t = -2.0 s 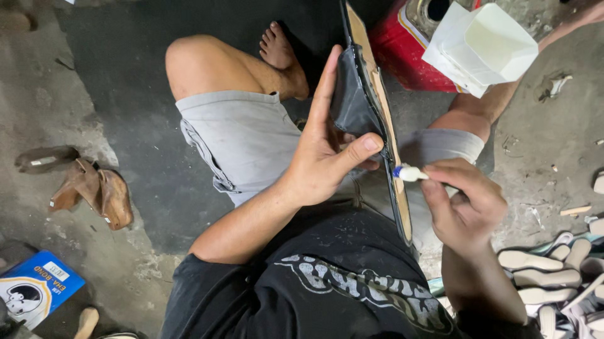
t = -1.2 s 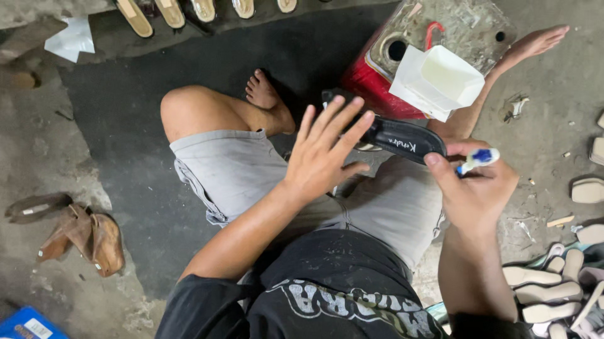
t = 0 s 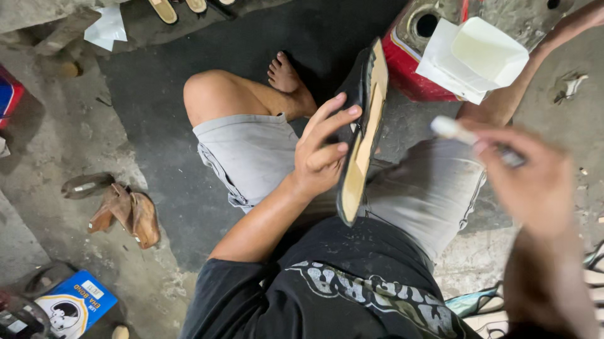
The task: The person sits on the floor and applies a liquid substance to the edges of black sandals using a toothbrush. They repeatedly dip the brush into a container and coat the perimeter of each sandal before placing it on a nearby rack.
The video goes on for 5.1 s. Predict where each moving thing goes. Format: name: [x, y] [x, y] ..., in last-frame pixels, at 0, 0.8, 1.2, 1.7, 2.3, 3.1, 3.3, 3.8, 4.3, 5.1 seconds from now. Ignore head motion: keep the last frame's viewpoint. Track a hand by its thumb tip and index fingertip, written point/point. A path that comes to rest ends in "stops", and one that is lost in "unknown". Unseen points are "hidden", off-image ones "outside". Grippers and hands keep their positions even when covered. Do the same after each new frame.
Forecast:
white and blue toothbrush: [481, 142] [406, 190] [406, 193] [436, 163] [476, 122] [437, 155] [431, 158] [399, 178] [434, 141] [440, 80]
black sandal with tan underside: [364, 132] [368, 128] [369, 130] [401, 166] [407, 171] [379, 163] [376, 162] [366, 137] [378, 148] [367, 149]
left hand: [373, 151]/[341, 142] [371, 143]/[359, 139] [371, 146]/[360, 127] [397, 200]/[395, 145] [375, 190]/[401, 143] [361, 176]/[385, 126] [361, 176]/[381, 127] [347, 149]/[368, 103] [354, 147]/[382, 110] [389, 192]/[303, 104]
right hand: [482, 149]/[481, 137] [406, 192]/[406, 183] [404, 195]/[404, 187] [433, 170]/[438, 161] [477, 129]/[486, 116] [430, 153]/[436, 153] [426, 158]/[432, 155] [396, 177]/[402, 170] [434, 136]/[436, 135] [447, 128]/[418, 110]

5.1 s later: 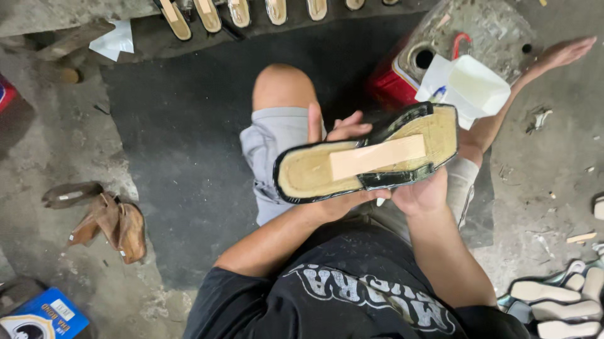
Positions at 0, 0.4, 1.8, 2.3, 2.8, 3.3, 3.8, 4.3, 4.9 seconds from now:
white and blue toothbrush: [429, 104] [458, 54] [380, 55] [394, 81] [376, 107] [426, 159] [526, 91] [549, 119] [470, 164]
black sandal with tan underside: [370, 155] [376, 104] [158, 22] [141, 2] stops
black sandal with tan underside: hidden hidden hidden hidden hidden [344, 108] [386, 158] [399, 124] [443, 124]
left hand: [389, 196]/[318, 110] [346, 199]/[353, 155] [173, 28]/[152, 23] unknown
right hand: [435, 145]/[410, 128] [414, 99]/[425, 71] [370, 67]/[368, 73] [380, 83]/[381, 79] [349, 116]/[357, 110] [394, 184]/[410, 172] [522, 98]/[523, 88] [550, 121]/[547, 109] [468, 168]/[477, 158]

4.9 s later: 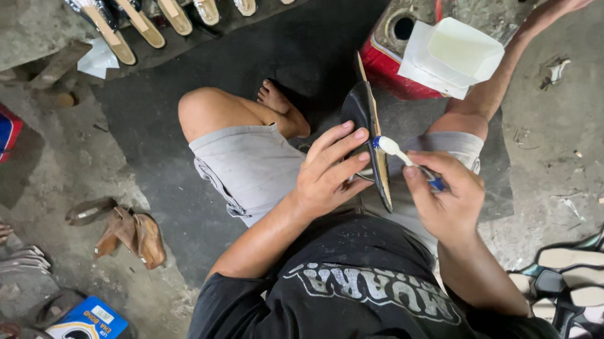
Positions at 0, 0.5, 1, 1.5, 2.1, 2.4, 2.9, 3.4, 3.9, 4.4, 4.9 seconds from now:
white and blue toothbrush: [412, 164] [412, 177] [408, 186] [414, 189] [416, 185] [417, 179] [416, 181] [424, 184] [486, 44] [482, 105] [401, 163]
black sandal with tan underside: [371, 132] [369, 131] [373, 141] [377, 161] [379, 160] [382, 170] [379, 199] [380, 211] [348, 202] [333, 152] [359, 168]
left hand: [374, 176]/[364, 153] [375, 176]/[360, 161] [377, 185]/[361, 158] [376, 201]/[361, 151] [378, 205]/[361, 138] [377, 215]/[366, 136] [366, 228]/[371, 144] [362, 224]/[377, 147] [325, 190]/[342, 147] [319, 156]/[299, 104] [352, 179]/[334, 105]
right hand: [411, 168]/[416, 157] [407, 178]/[412, 168] [403, 186]/[408, 176] [411, 186]/[418, 176] [412, 184]/[420, 175] [412, 178]/[419, 170] [413, 179]/[418, 172] [430, 186]/[428, 175] [478, 48]/[473, 40] [483, 103]/[486, 95] [399, 165]/[402, 158]

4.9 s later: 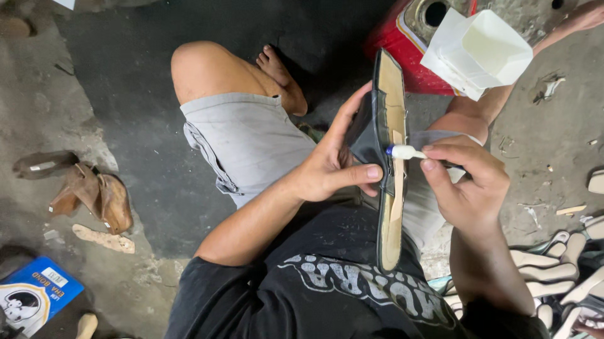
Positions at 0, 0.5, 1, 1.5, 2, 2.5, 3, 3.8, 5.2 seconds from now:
white and blue toothbrush: [429, 157] [428, 168] [442, 139] [434, 163] [430, 165] [437, 192] [435, 180] [467, 236] [464, 148]
black sandal with tan underside: [388, 158] [390, 176] [388, 195] [388, 191] [390, 177] [368, 137] [367, 133] [381, 123] [373, 130]
left hand: [379, 170]/[368, 82] [377, 189]/[383, 101] [374, 208]/[390, 123] [371, 205]/[384, 115] [377, 188]/[373, 100] [374, 163]/[335, 83] [376, 159]/[333, 84] [365, 138]/[320, 61] [388, 146]/[360, 136]
right hand: [426, 160]/[432, 152] [429, 164]/[430, 155] [442, 141]/[446, 132] [432, 160]/[437, 152] [429, 163]/[433, 155] [436, 187]/[440, 181] [438, 180]/[440, 174] [431, 189]/[454, 181] [466, 152]/[467, 135]

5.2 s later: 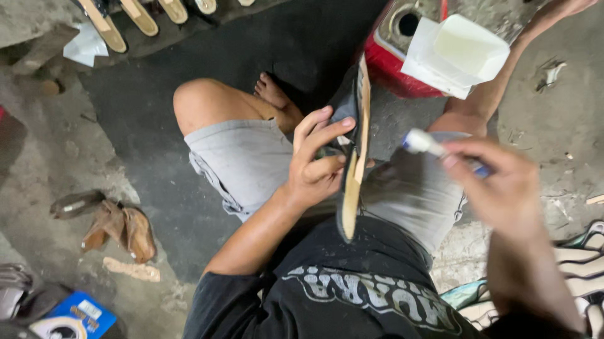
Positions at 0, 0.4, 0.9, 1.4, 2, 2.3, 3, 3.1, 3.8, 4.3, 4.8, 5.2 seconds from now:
white and blue toothbrush: [447, 154] [399, 178] [393, 198] [402, 188] [429, 163] [447, 131] [426, 163] [432, 161] [387, 206] [399, 195] [407, 159] [436, 91]
black sandal with tan underside: [354, 146] [355, 144] [348, 133] [366, 151] [388, 167] [381, 173] [379, 170] [379, 168] [371, 138] [371, 141] [368, 150] [368, 148]
left hand: [372, 159]/[340, 154] [362, 164]/[346, 164] [360, 148]/[342, 145] [369, 174]/[350, 137] [386, 219]/[384, 145] [366, 204]/[381, 147] [360, 188]/[375, 135] [359, 188]/[375, 136] [339, 158]/[350, 113] [337, 149]/[367, 127] [331, 132]/[368, 129] [332, 122]/[380, 131]
right hand: [449, 158]/[448, 142] [396, 182]/[397, 172] [392, 202]/[397, 191] [401, 191]/[405, 179] [423, 165]/[431, 158] [439, 140]/[448, 128] [422, 162]/[430, 158] [425, 161]/[434, 156] [387, 203]/[391, 201] [401, 198]/[403, 193] [400, 164]/[407, 164] [443, 114]/[442, 112]

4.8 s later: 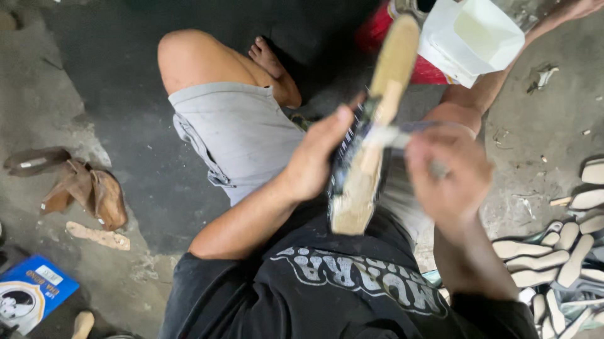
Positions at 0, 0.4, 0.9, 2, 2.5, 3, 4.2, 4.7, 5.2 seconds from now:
white and blue toothbrush: [415, 143] [449, 77] [456, 56] [317, 34] [336, 30] [331, 51] [420, 76] [460, 163] [526, 67]
black sandal with tan underside: [372, 132] [371, 130] [367, 118] hidden hidden outside stops
black sandal with tan underside: hidden hidden hidden hidden hidden hidden outside [395, 117] [381, 131]
left hand: [341, 107]/[378, 109] [343, 96]/[389, 112] [370, 171]/[282, 60] [99, 12]/[83, 17] unknown
right hand: [408, 148]/[415, 148] [453, 101]/[452, 99] [466, 104]/[424, 69] [304, 50]/[308, 56] [324, 43]/[324, 56] [319, 61]/[317, 68] [350, 104]/[376, 104] [426, 178]/[436, 176] [521, 84]/[521, 71]

